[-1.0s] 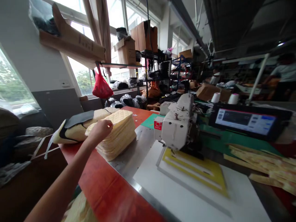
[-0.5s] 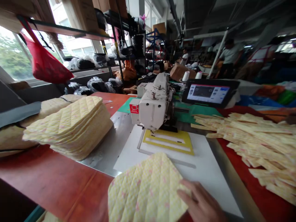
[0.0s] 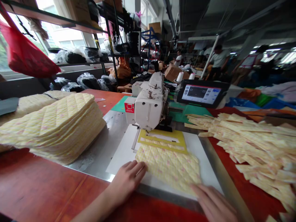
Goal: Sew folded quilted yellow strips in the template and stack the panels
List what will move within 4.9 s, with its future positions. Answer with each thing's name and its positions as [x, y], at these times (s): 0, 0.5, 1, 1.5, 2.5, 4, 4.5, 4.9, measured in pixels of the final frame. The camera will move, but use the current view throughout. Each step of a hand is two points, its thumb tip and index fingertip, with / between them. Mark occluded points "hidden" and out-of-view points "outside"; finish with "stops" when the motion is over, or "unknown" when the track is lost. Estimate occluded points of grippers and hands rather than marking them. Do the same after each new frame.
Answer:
yellow quilted panel: [169, 166] [161, 147] stops
left hand: [144, 176]/[148, 170] [142, 153]/[146, 152] [143, 154]/[146, 151] [142, 154]/[144, 152] [137, 152]/[138, 152] [139, 154]/[140, 153] [138, 162]/[138, 150] [162, 190]/[165, 169]
right hand: [207, 197]/[191, 186] [186, 164]/[178, 157] [184, 168]/[180, 154] [185, 170]/[181, 157] [187, 167]/[183, 162] [186, 166]/[183, 160] [237, 194]/[233, 195] [261, 199]/[247, 195]

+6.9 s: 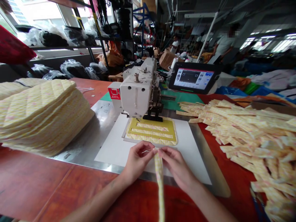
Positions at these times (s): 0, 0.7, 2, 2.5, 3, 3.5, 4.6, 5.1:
yellow fabric strip: [160, 181] [156, 129] [159, 127] [161, 127] [159, 124] [162, 127] [127, 123] [124, 122]
left hand: [158, 150]/[154, 150] [138, 140]/[145, 147] [137, 130]/[139, 126] [139, 131]/[140, 129] [135, 128]/[136, 128] [136, 133]/[139, 131] [138, 133]/[139, 129] [131, 129]/[131, 129]
right hand: [158, 151]/[156, 153] [142, 129]/[141, 132] [143, 129]/[139, 128] [148, 130]/[142, 127] [146, 126]/[141, 125] [149, 129]/[145, 129] [135, 131]/[134, 130] [132, 130]/[133, 129]

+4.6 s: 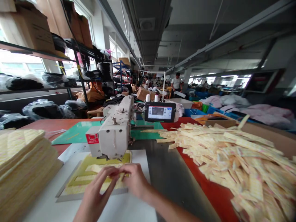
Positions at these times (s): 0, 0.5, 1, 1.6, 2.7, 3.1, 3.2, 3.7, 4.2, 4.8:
yellow fabric strip: [105, 169] [102, 169] [100, 170] [100, 169] [105, 169] [106, 163] stops
left hand: [118, 179]/[119, 173] [111, 176]/[111, 175] [110, 176]/[110, 177] [112, 178]/[110, 177] [128, 178]/[128, 181] [120, 171]/[122, 169] [121, 171]/[123, 169] [119, 171]/[123, 170] [116, 170]/[123, 168] [115, 172]/[122, 168]
right hand: [115, 177]/[115, 175] [111, 177]/[114, 174] [112, 178]/[114, 175] [115, 172]/[116, 174] [131, 165]/[130, 163] [132, 163]/[131, 162] [132, 163]/[131, 163] [131, 166]/[128, 167] [129, 166]/[122, 163] [129, 170]/[121, 168]

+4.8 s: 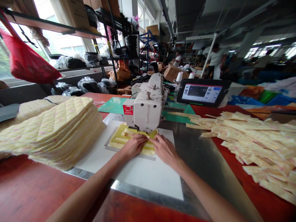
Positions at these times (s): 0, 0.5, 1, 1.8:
right hand: [156, 144]/[149, 140] [157, 144]/[149, 140] [158, 142]/[152, 142] [159, 147]/[152, 146]

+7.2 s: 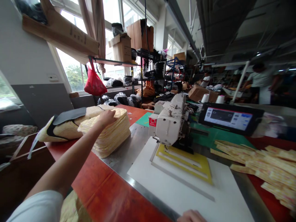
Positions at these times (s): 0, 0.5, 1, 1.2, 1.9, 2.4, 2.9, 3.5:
yellow quilted panel: [105, 119] [100, 115] [127, 121] [152, 173] [180, 181] [181, 166] stops
left hand: [116, 119]/[114, 116] [107, 110]/[104, 109] [127, 141]/[134, 132] [158, 192]/[163, 178] [153, 180]/[161, 177] [156, 164]/[162, 164] stops

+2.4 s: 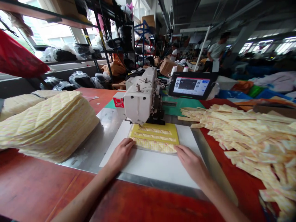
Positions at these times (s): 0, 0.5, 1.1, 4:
right hand: [182, 153]/[172, 148] [182, 154]/[171, 149] [179, 155]/[172, 152] [178, 160]/[175, 155]

